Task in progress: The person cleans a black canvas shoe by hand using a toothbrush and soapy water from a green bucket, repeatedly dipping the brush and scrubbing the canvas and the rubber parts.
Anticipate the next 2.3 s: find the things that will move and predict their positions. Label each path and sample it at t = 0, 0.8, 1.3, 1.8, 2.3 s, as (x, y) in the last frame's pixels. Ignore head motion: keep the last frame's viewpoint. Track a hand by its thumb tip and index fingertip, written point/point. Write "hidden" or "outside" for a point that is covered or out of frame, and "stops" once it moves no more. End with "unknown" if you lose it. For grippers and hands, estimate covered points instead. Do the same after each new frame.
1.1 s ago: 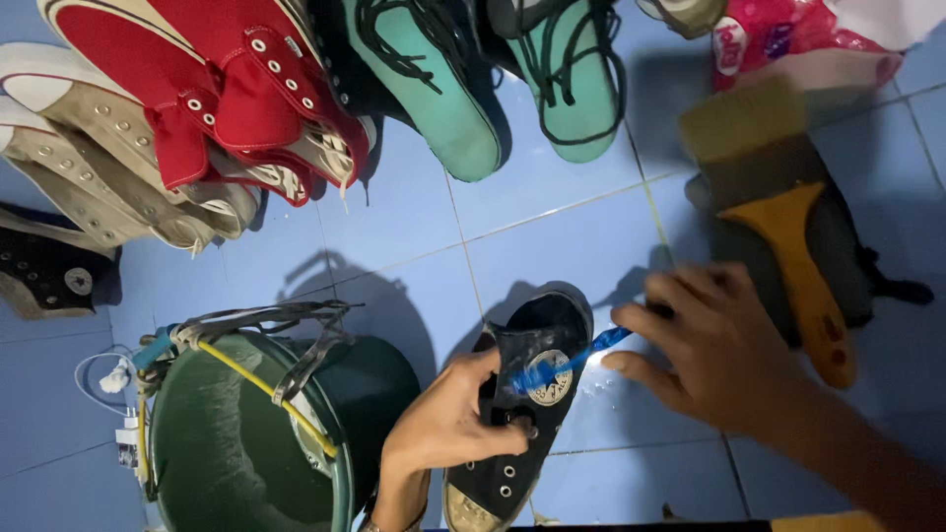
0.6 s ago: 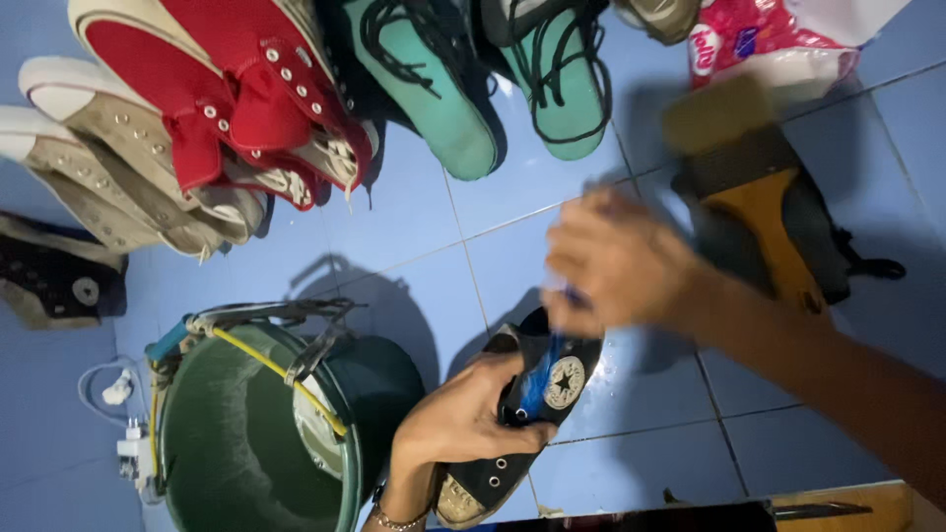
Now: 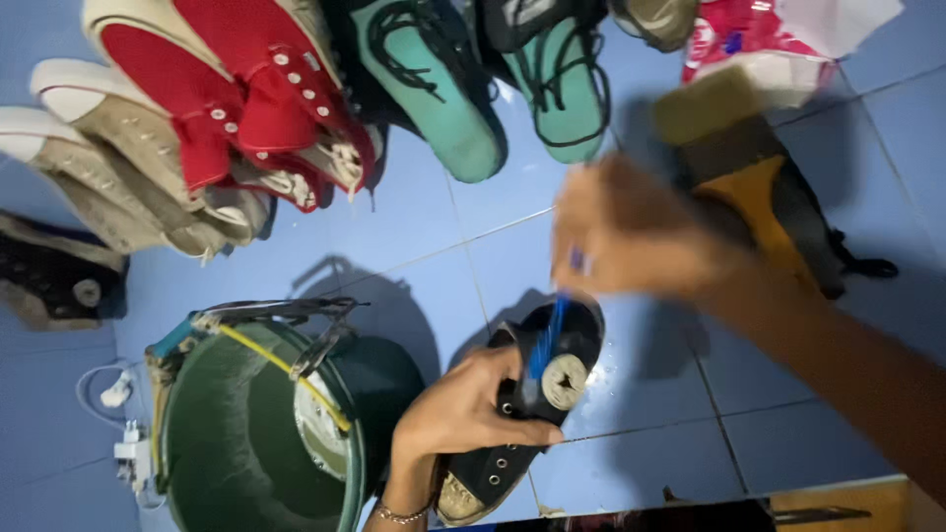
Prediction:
blue toothbrush: (559, 313) (563, 344) (525, 274) (530, 328) (530, 309)
left hand: (560, 439)/(556, 389) (560, 433)/(546, 390) (561, 432)/(561, 360) (548, 432)/(547, 367) (555, 416)/(522, 374)
right hand: (562, 245)/(580, 245) (558, 269)/(576, 271) (525, 239)/(540, 231) (522, 259)/(541, 252) (525, 257)/(540, 249)

